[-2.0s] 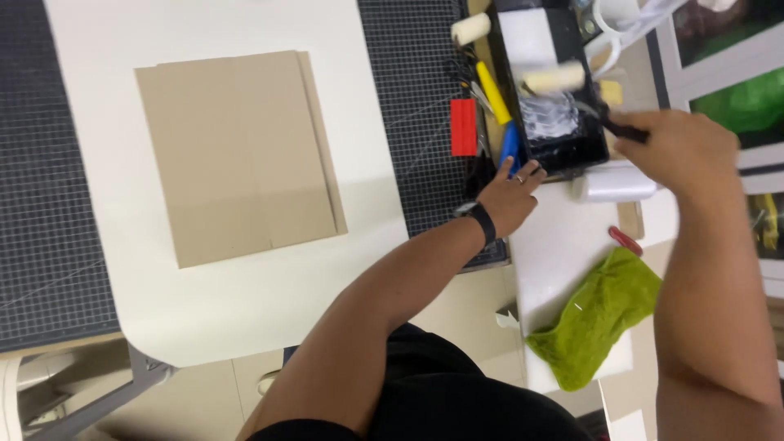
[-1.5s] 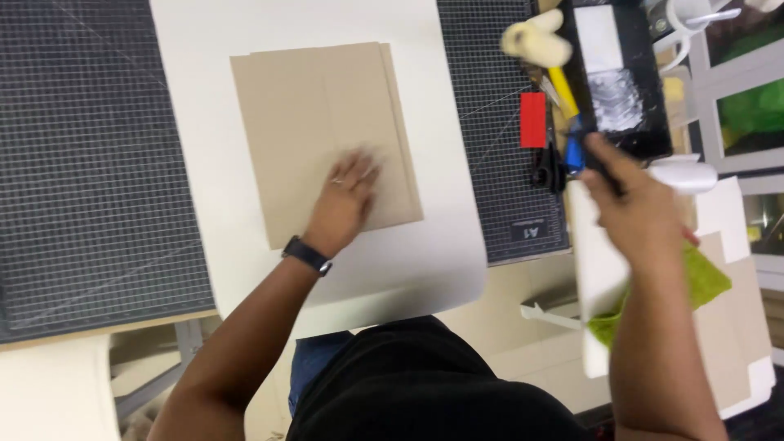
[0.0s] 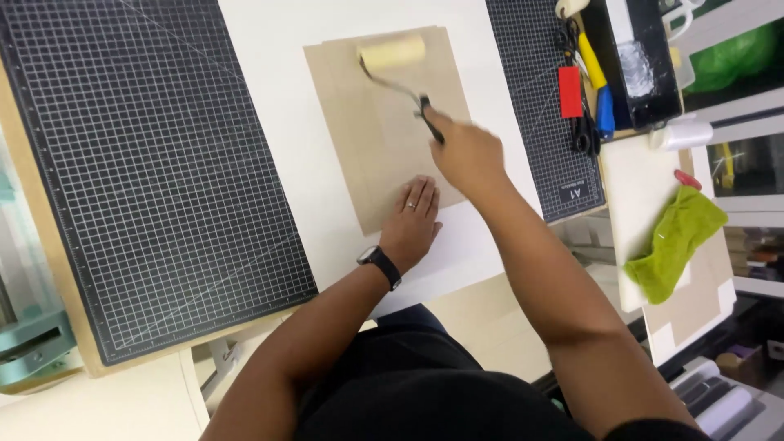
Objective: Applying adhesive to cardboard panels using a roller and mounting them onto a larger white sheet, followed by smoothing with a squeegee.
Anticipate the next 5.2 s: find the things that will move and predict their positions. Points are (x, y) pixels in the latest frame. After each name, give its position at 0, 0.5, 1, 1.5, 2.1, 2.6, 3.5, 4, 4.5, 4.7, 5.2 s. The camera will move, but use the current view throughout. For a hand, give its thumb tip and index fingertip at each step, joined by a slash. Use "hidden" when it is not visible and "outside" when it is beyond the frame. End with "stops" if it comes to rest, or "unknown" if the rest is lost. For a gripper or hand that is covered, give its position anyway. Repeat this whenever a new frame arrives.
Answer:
paint roller with cream sleeve and black handle: (392, 53) (386, 67) (372, 90) (358, 54) (359, 61) (391, 170) (407, 211) (370, 98) (410, 212) (380, 127) (419, 218)
left hand: (441, 228)/(439, 195) (444, 232)/(439, 195) (445, 232)/(437, 201) (442, 234)/(438, 202) (443, 232)/(438, 207) (380, 256)/(380, 243) (361, 233)/(356, 227) stops
right hand: (436, 149)/(429, 123) (427, 161)/(420, 130) (414, 177)/(406, 148) (395, 147)/(389, 118) (393, 158)/(388, 125) (436, 269)/(429, 237) (460, 319)/(449, 283) (407, 206)/(399, 175) (461, 323)/(450, 283) (420, 225)/(408, 188) (484, 326)/(472, 286)

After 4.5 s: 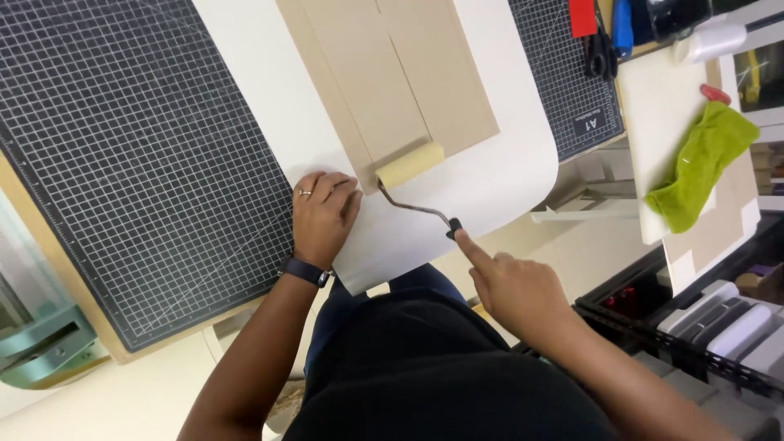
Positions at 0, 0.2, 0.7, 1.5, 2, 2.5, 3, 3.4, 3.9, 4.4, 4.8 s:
paint roller with cream sleeve and black handle: (410, 163) (366, 69) (421, 169) (457, 144) (433, 74) (464, 133) outside outside outside (479, 106) (490, 140)
left hand: (360, 193)/(356, 186) (359, 194)/(356, 185) (363, 194)/(357, 183) (379, 195)/(364, 173) stops
right hand: (475, 274)/(460, 235) (422, 177)/(405, 137) (499, 275)/(483, 236) (508, 249)/(496, 216) (482, 175)/(469, 142) (523, 234)/(507, 198) (475, 79)/(454, 43) (473, 75)/(455, 34) (472, 77)/(456, 38) (534, 222)/(520, 185) (548, 240)/(529, 206)

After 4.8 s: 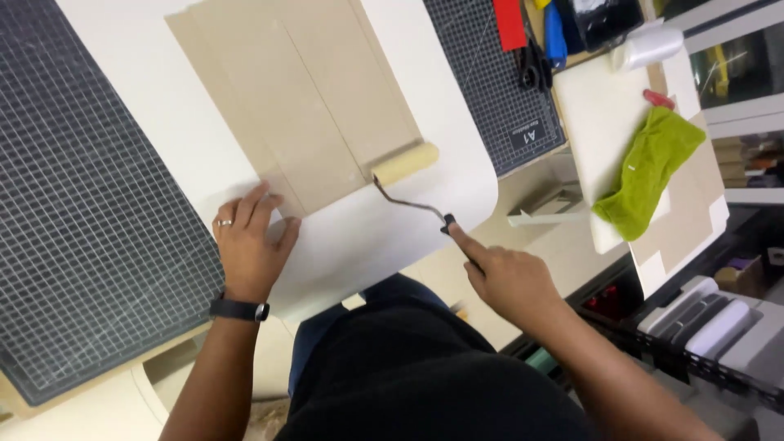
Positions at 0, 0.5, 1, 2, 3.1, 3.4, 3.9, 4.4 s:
paint roller with cream sleeve and black handle: (404, 163) (360, 81) (387, 167) (342, 192) (284, 190) (389, 145) (417, 104) (250, 27)
left hand: (294, 220)/(278, 200) (295, 219)/(279, 203) (293, 220)/(276, 204) (291, 222)/(275, 206) (255, 229)/(259, 214) (260, 229)/(265, 213) (260, 223)/(266, 207) (268, 217)/(266, 197)
right hand: (468, 265)/(450, 229) (419, 185)/(405, 150) (465, 272)/(451, 240) (420, 296)/(405, 254) (423, 149)/(387, 157) (513, 115)/(475, 116) (557, 86)/(521, 79) outside

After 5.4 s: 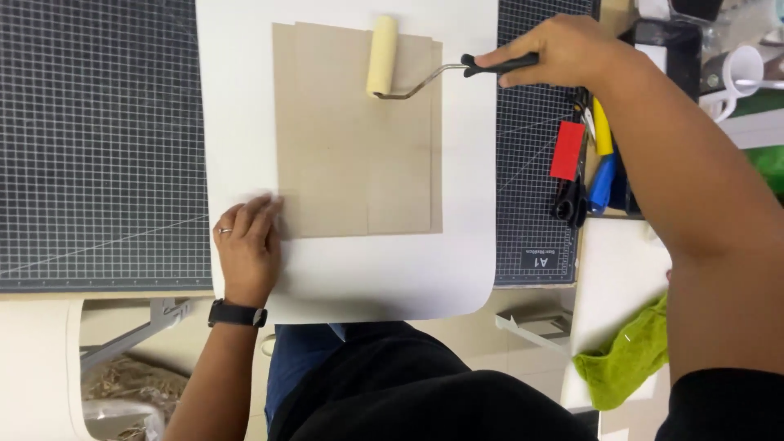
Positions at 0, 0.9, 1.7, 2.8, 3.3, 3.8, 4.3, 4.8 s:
paint roller with cream sleeve and black handle: (382, 55) (417, 63) (414, 191) (662, 143) stops
narrow brown cardboard panel: (399, 135) (399, 135) (399, 135) (399, 135) (415, 165) (439, 166) (475, 177) (492, 145)
left hand: (269, 221)/(280, 203) (256, 221)/(273, 207) (257, 165)/(277, 156) (406, 25)/(397, 15) (411, 139)/(391, 104) (475, 176)/(401, 116) (518, 177)/(439, 119) (441, 81)/(450, 65)
right hand: (509, 86)/(487, 66) (417, 166)/(422, 137) (400, 314)/(410, 279) (451, 287)/(440, 263) (464, 208)/(465, 207) (468, 187)/(470, 175) (496, 188)/(477, 163) (475, 161)/(508, 131)

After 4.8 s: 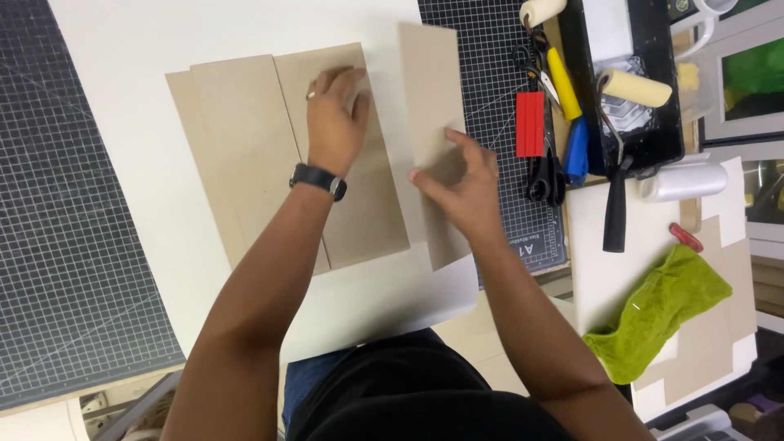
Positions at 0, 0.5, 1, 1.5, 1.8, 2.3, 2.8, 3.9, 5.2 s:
narrow brown cardboard panel: (439, 145) (419, 140) (420, 140) (420, 139) (420, 141) (420, 136) stops
left hand: (362, 92)/(366, 72) (348, 73)/(359, 54) (353, 71)/(364, 54) (350, 73)/(364, 54) (352, 72)/(363, 54) (368, 81)/(362, 60) (377, 83)/(365, 58) (406, 202)/(392, 147) (420, 224)/(410, 160)
right hand: (415, 177)/(446, 132) (387, 161)/(423, 120) (386, 159)/(423, 120) (385, 159)/(423, 120) (384, 160)/(422, 122) (383, 163)/(422, 122) (391, 171)/(420, 130) (397, 174)/(421, 132) (421, 247)/(422, 244)

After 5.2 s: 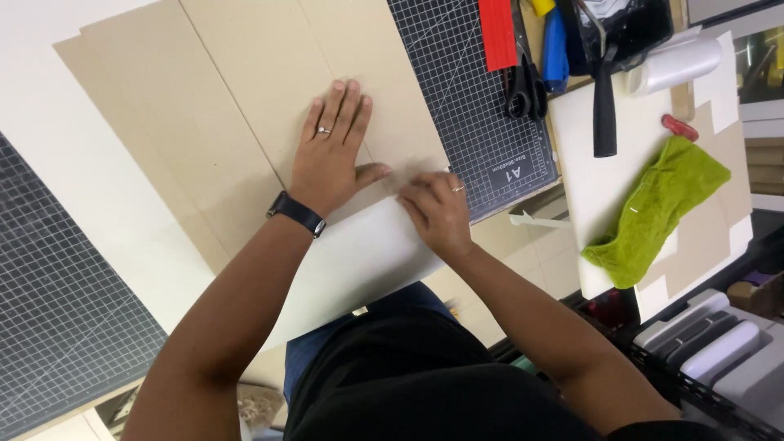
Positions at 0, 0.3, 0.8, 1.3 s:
left hand: (396, 169)/(370, 98) (396, 170)/(370, 98) (388, 174)/(367, 101) (374, 138)/(358, 87)
right hand: (402, 194)/(402, 190) (413, 197)/(392, 195) (423, 135)/(434, 112) (389, 145)/(428, 108)

